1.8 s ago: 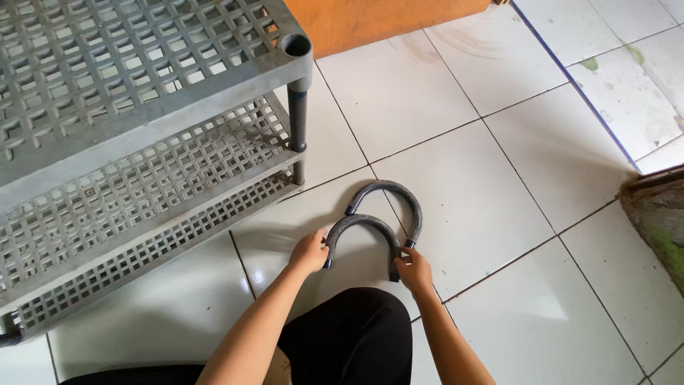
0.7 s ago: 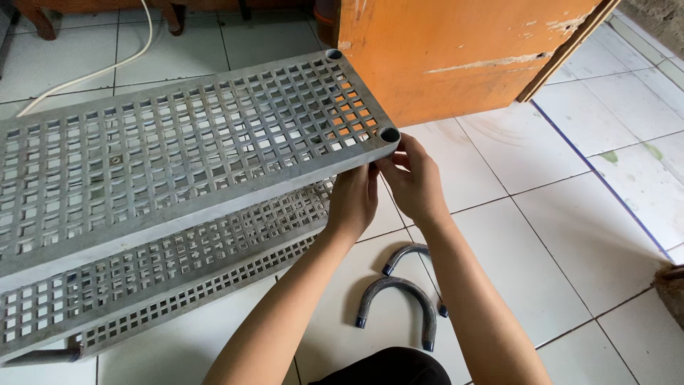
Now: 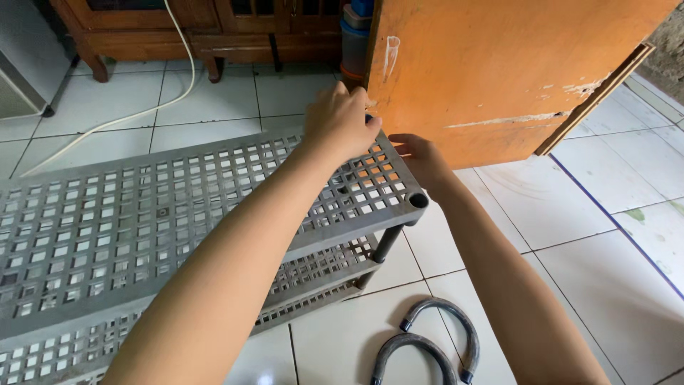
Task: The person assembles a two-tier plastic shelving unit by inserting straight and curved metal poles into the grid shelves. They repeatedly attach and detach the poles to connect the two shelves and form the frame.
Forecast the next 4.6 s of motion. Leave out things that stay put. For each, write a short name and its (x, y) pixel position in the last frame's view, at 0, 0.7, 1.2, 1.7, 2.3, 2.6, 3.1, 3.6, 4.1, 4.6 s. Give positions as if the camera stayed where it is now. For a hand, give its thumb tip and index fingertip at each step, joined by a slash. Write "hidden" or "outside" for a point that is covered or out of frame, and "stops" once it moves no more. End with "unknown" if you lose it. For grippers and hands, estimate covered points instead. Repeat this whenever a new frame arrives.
gray plastic grid shelf: (171, 219) (183, 211) (172, 212) (22, 279) (22, 279) (67, 249) (34, 249) (3, 250) (8, 254) (35, 216)
left hand: (380, 117)/(363, 102) (394, 119)/(364, 116) (389, 124)/(358, 99) (306, 124)/(278, 103) outside outside (10, 310)/outside outside outside outside
right hand: (392, 158)/(391, 140) (374, 151)/(367, 146) (414, 150)/(412, 136) (360, 112)/(361, 88) outside outside outside outside outside outside

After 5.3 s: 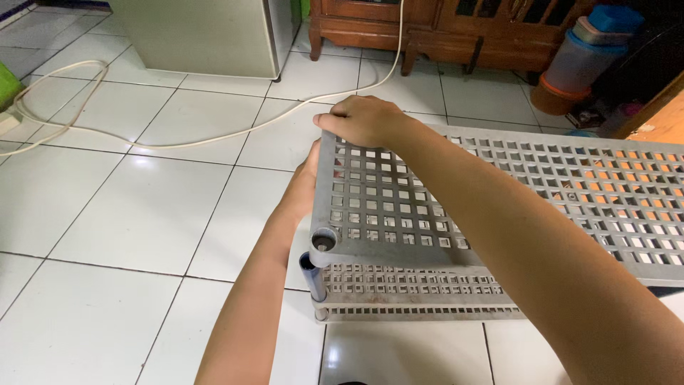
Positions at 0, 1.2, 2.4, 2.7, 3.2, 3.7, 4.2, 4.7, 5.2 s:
gray plastic grid shelf: (556, 198) (583, 199) (644, 169) outside outside outside outside outside outside
left hand: (341, 177)/(333, 138) (408, 343)/(410, 330) (633, 331)/(496, 227) outside/(648, 208) outside outside (683, 377)/(655, 357) (663, 368)/(640, 357) (634, 384)/(622, 350)
right hand: (317, 119)/(334, 130) (320, 113)/(340, 130) (641, 77)/(640, 99) outside outside outside outside outside outside

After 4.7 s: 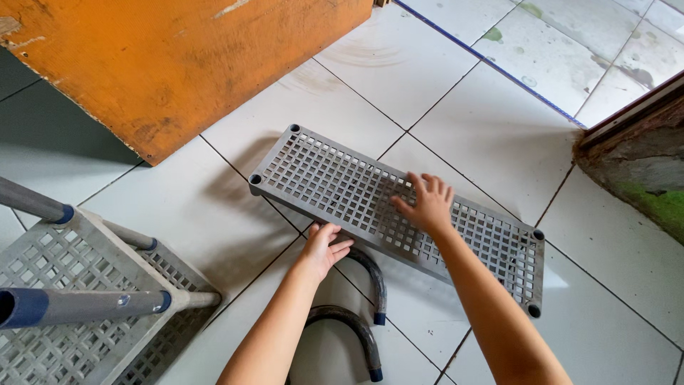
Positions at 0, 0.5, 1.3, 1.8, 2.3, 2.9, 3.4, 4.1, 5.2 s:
straight gray pole with blue ends: (85, 305) (85, 305) (85, 305) (140, 247) (152, 246) (399, 288) (399, 303) (406, 285) (406, 285)
straight gray pole with blue ends: (30, 200) (30, 200) (30, 200) (30, 200) (30, 200) (30, 200) (30, 200) (30, 200) (122, 147)
left hand: (336, 227)/(331, 223) (338, 249)/(321, 226) (249, 309)/(211, 315) (170, 253)/(151, 237) (207, 303)/(159, 254) (348, 340)/(358, 309) (342, 338)/(349, 311) (60, 206)/outside (189, 210)/(165, 196)
right hand: (392, 198)/(408, 173) (384, 248)/(362, 226) (269, 262)/(267, 231) (172, 262)/(172, 244) (184, 281)/(177, 254) (392, 303)/(401, 290) (394, 318)/(407, 301) (165, 215)/(171, 176) (157, 200)/(164, 163)

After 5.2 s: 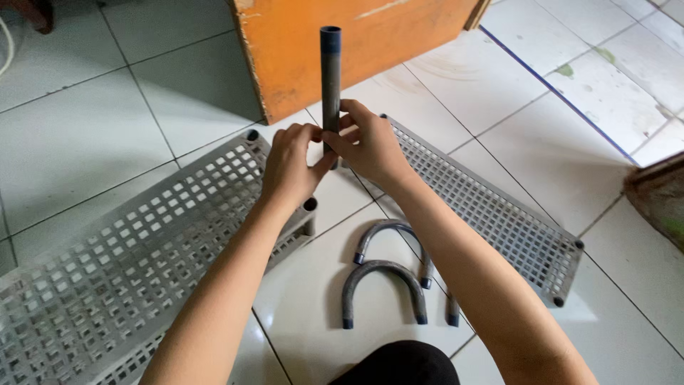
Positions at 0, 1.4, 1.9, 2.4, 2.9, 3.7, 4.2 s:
straight gray pole with blue ends: (331, 94) (438, 287) (438, 279) stops
straight gray pole with blue ends: hidden hidden outside outside outside outside (399, 249)
left hand: (333, 154)/(320, 140) (380, 289)/(384, 269) (198, 304)/(201, 318) outside outside (76, 358)/(38, 367) (369, 301)/(367, 274)
right hand: (326, 138)/(332, 115) (422, 272)/(430, 259) (211, 293)/(212, 276) outside outside (59, 361)/(62, 328) (385, 263)/(393, 260)

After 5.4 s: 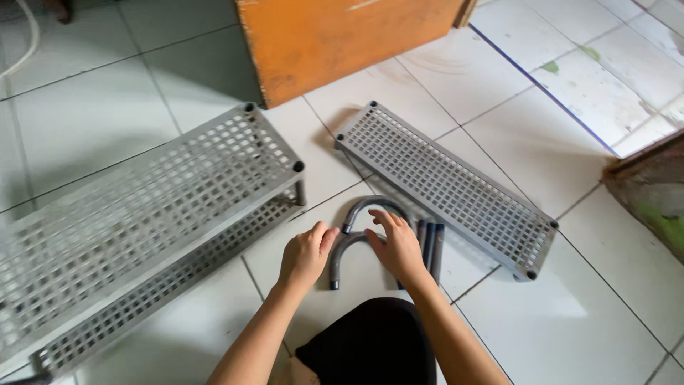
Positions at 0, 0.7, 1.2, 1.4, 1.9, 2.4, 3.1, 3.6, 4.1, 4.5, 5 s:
straight gray pole with blue ends: outside outside outside outside outside (169, 162) (421, 238) (416, 246) (412, 220) stops
left hand: (334, 231)/(326, 237) outside outside outside outside (215, 201)/(202, 183) (362, 263)/(369, 242) (342, 259)/(354, 239) (316, 213)/(296, 199) (291, 216)/(290, 197) (293, 213)/(290, 204)
right hand: (368, 232)/(373, 211) outside outside outside outside (188, 192)/(199, 163) (413, 245)/(427, 230) (407, 250)/(421, 237) (364, 206)/(371, 186) (294, 193)/(298, 174) (295, 183)/(298, 174)

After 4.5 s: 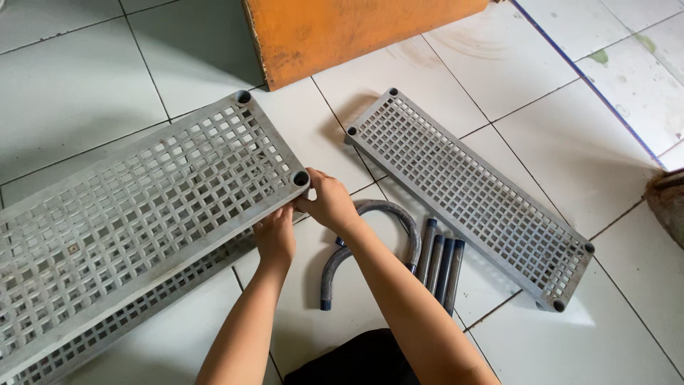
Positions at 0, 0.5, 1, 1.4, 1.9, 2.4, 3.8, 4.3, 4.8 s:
gray plastic grid shelf: (123, 219) (123, 219) (123, 219) (105, 237) (107, 246) (77, 248) (65, 241) (34, 249) (52, 255)
left hand: (288, 220)/(288, 199) (291, 218)/(288, 205) (268, 118)/(252, 114) (277, 97)/(242, 91) (278, 108)/(251, 99) (263, 102)/(228, 82) (15, 371)/outside (53, 372)/(25, 366) (44, 366)/(41, 349)
right hand: (292, 203)/(298, 180) (294, 192)/(298, 180) (301, 172)/(293, 154) (283, 164)/(277, 152) (294, 169)/(291, 161) (324, 123)/(321, 110) outside outside outside

